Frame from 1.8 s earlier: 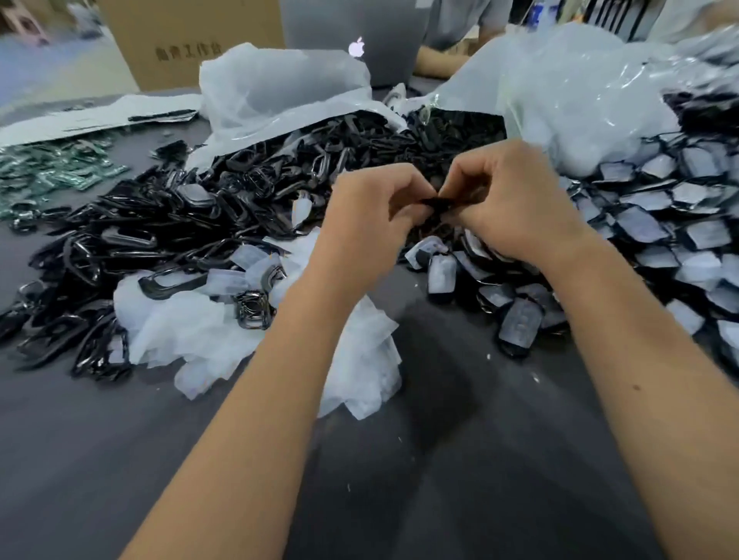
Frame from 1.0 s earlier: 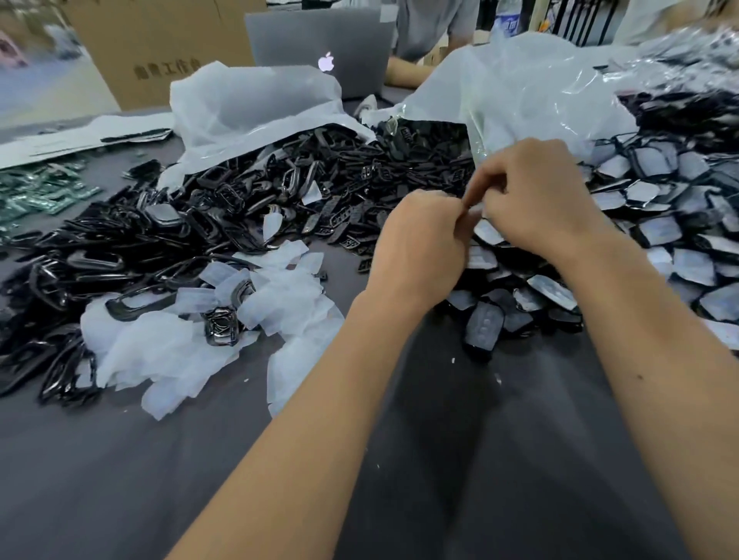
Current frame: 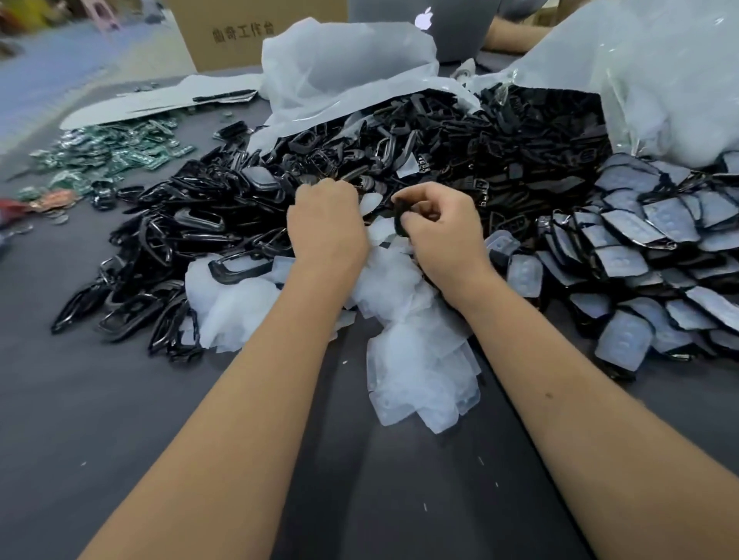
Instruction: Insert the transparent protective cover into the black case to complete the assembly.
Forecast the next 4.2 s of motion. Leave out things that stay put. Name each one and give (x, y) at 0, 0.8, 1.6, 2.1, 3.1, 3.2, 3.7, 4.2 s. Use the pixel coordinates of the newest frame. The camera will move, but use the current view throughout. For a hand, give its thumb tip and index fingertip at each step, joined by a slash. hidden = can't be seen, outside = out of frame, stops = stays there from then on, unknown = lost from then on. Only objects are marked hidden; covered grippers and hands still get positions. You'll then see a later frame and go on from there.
glossy black key case frame: hidden (337, 200) (347, 210) (350, 221) (358, 222) (359, 222) (365, 219) (325, 202)
black button insert: (401, 217) (388, 215) (384, 212) (370, 215) (368, 220) (368, 220) (368, 217) (328, 202)
bunch of translucent covers: (390, 281) (390, 281) (390, 281) (390, 281) (390, 281) (390, 281) (390, 281) (371, 283)
left hand: (331, 216)/(344, 209) (337, 216)/(340, 169) (357, 232)/(329, 173) (343, 219)/(357, 210) (358, 225)/(370, 211) (360, 229)/(370, 211) (357, 228)/(367, 204) (316, 215)/(318, 190)
right hand: (412, 220)/(394, 205) (395, 221)/(383, 194) (392, 209)/(391, 198) (384, 212)/(388, 211) (371, 221)/(381, 221) (369, 222)/(382, 223) (377, 222)/(388, 222) (348, 242)/(365, 227)

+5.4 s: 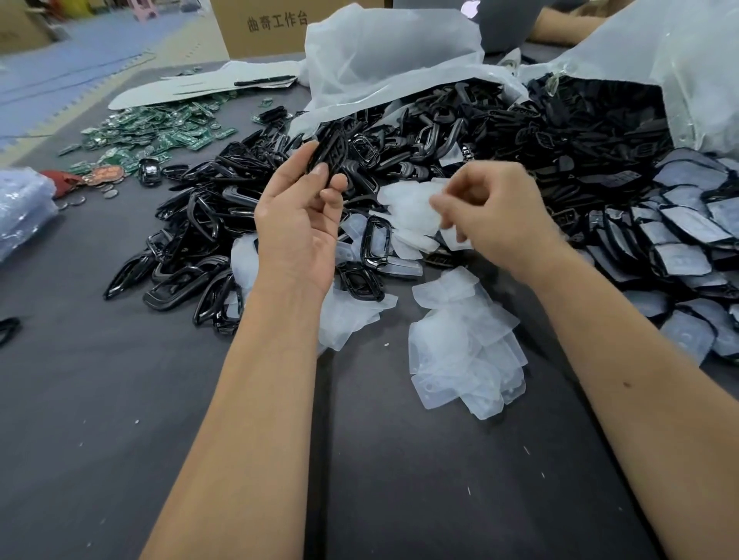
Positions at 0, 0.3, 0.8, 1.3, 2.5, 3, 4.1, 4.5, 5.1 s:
glossy black key case frame: (328, 154) (346, 158) (364, 167) (373, 174) (396, 197) (399, 197) (411, 207) stops
black button insert: (330, 152) (349, 158) (367, 167) (375, 174) (399, 197) hidden hidden hidden hidden
translucent protective cover: hidden (439, 290) (449, 286) (445, 249) (436, 196) (407, 206) (412, 209) stops
left hand: (331, 177)/(321, 153) (343, 182)/(337, 156) (358, 187)/(354, 162) (366, 193)/(363, 167) (387, 209)/(388, 192) (414, 208)/(400, 195) (406, 213)/(411, 197) (403, 214)/(407, 197) (406, 209)/(409, 200)
right hand: (430, 201)/(439, 208) (422, 294)/(427, 280) (450, 295)/(445, 274) (455, 252)/(452, 243) (439, 186)/(447, 170) (420, 200)/(427, 193) (423, 200)/(439, 198) (423, 201)/(444, 202) (423, 201)/(430, 201)

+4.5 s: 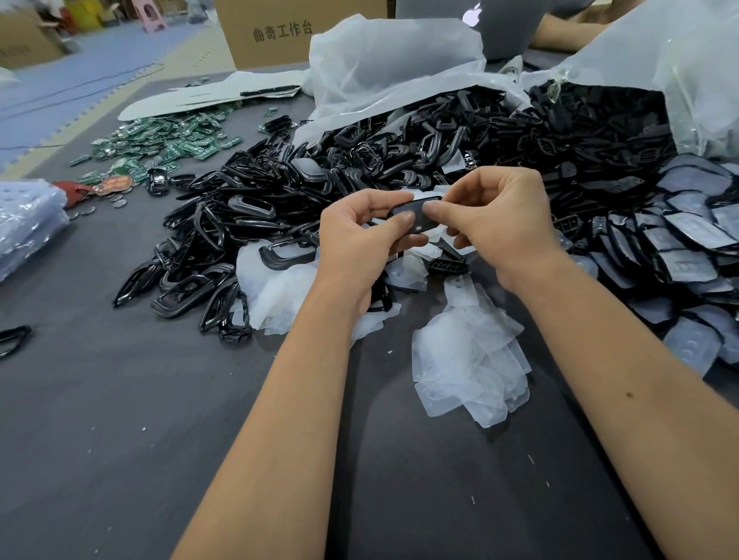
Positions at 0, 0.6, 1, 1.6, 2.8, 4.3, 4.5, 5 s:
glossy black key case frame: (415, 215) (417, 216) (415, 216) (411, 219) (404, 209) (407, 188) (412, 188) (409, 203)
left hand: (406, 222)/(409, 205) (409, 217)/(412, 208) (411, 216)/(413, 205) (403, 222)/(405, 210) (399, 221)/(400, 201) (392, 189)/(404, 187) (397, 192)/(404, 190) (401, 206)/(390, 218)
right hand: (426, 209)/(446, 209) (425, 209)/(432, 208) (420, 204)/(426, 208) (451, 198)/(427, 207) (418, 240)/(413, 205) (425, 208)/(423, 167) (427, 213)/(426, 168) (441, 198)/(422, 168)

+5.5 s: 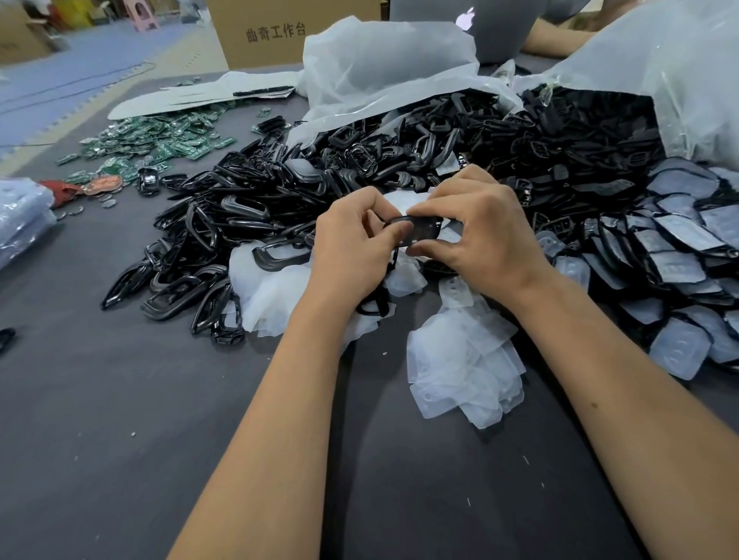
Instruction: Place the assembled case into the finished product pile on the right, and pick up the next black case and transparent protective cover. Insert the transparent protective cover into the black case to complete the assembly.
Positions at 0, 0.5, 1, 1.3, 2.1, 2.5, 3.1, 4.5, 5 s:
glossy black key case frame: (413, 229) (442, 217) (686, 206) hidden hidden hidden hidden hidden hidden
translucent protective cover: (418, 229) (446, 216) (688, 206) hidden hidden hidden hidden hidden hidden
glossy black key case frame: hidden hidden hidden hidden hidden (416, 190) (400, 196) (404, 221) (419, 223)
black button insert: hidden hidden hidden hidden (462, 182) (455, 197) (463, 194) (415, 223) (423, 222)
left hand: (403, 227)/(393, 228) (432, 217)/(402, 220) (669, 190)/(646, 194) (539, 218)/(537, 225) (421, 174)/(410, 181) (419, 200)/(401, 201) (396, 213)/(382, 192) (379, 223)/(399, 201) (406, 229)/(406, 213)
right hand: (409, 251)/(416, 210) (431, 241)/(439, 201) (666, 226)/(686, 182) (575, 210)/(570, 183) (449, 184)/(460, 180) (438, 200)/(452, 188) (466, 199)/(455, 189) (427, 217)/(434, 216) (421, 223)/(444, 210)

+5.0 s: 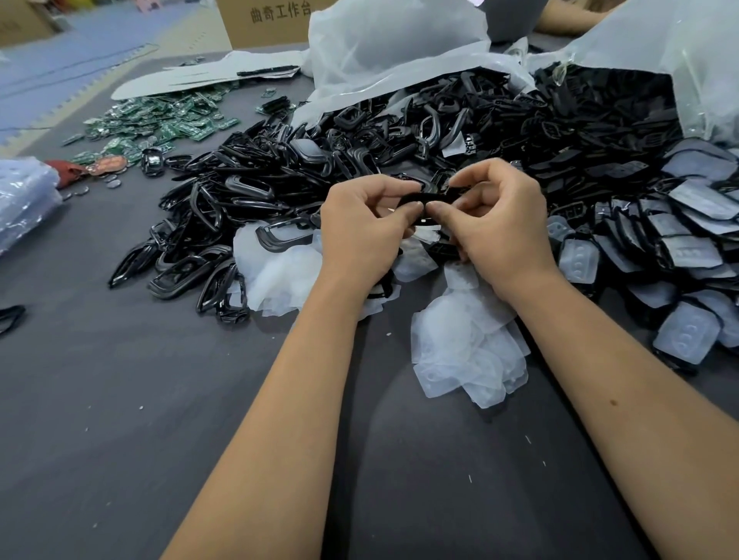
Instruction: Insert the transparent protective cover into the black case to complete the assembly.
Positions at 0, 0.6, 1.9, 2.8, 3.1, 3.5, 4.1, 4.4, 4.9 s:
glossy black key case frame: (425, 204) (431, 196) (392, 192) (414, 192) (414, 205) stops
black button insert: (428, 203) (433, 195) (394, 192) hidden hidden hidden hidden hidden hidden
translucent protective cover: hidden (460, 276) (421, 193) (422, 206) stops
left hand: (411, 211)/(412, 194) (420, 207)/(418, 194) (391, 201)/(396, 181) (396, 214)/(415, 186) (388, 210)/(425, 189) (416, 206)/(425, 192) stops
right hand: (427, 204)/(451, 191) (434, 200)/(446, 199) (424, 197)/(438, 202) (427, 191)/(437, 190) (436, 183)/(445, 188) (437, 185)/(444, 191) (426, 196)/(439, 190) (430, 193)/(440, 192) (431, 186)/(442, 190)

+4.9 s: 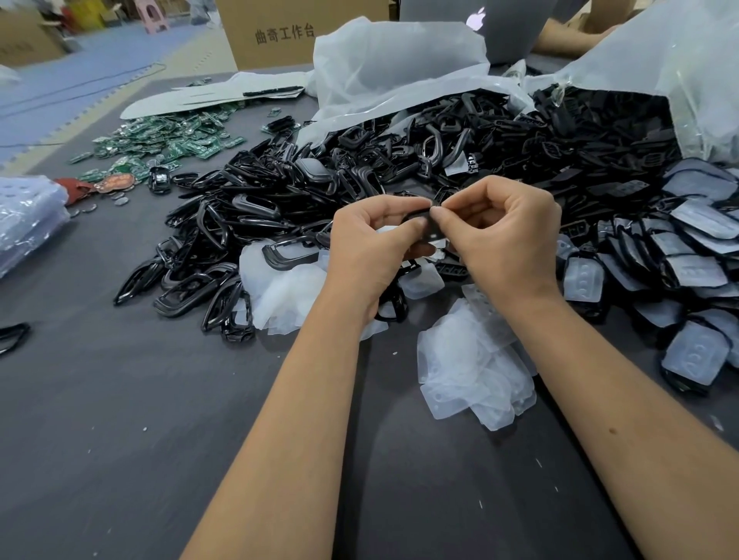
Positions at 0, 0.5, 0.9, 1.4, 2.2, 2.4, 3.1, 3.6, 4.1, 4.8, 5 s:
left hand: (420, 227)/(428, 210) (399, 200)/(422, 218) (398, 200)/(424, 217) (412, 229)/(425, 214) (413, 227)/(425, 210) (419, 229)/(424, 213) (418, 233)/(424, 211) (426, 229)/(424, 213) (411, 231)/(424, 212) (422, 243)/(421, 221) (419, 231)/(419, 224)
right hand: (436, 205)/(447, 209) (428, 206)/(445, 210) (434, 205)/(448, 211) (433, 211)/(446, 215) (432, 208)/(447, 209) (437, 204)/(449, 209) (452, 185)/(446, 217) (431, 211)/(439, 221) (441, 210)/(439, 212) (434, 217)/(432, 224) (431, 218)/(428, 223)

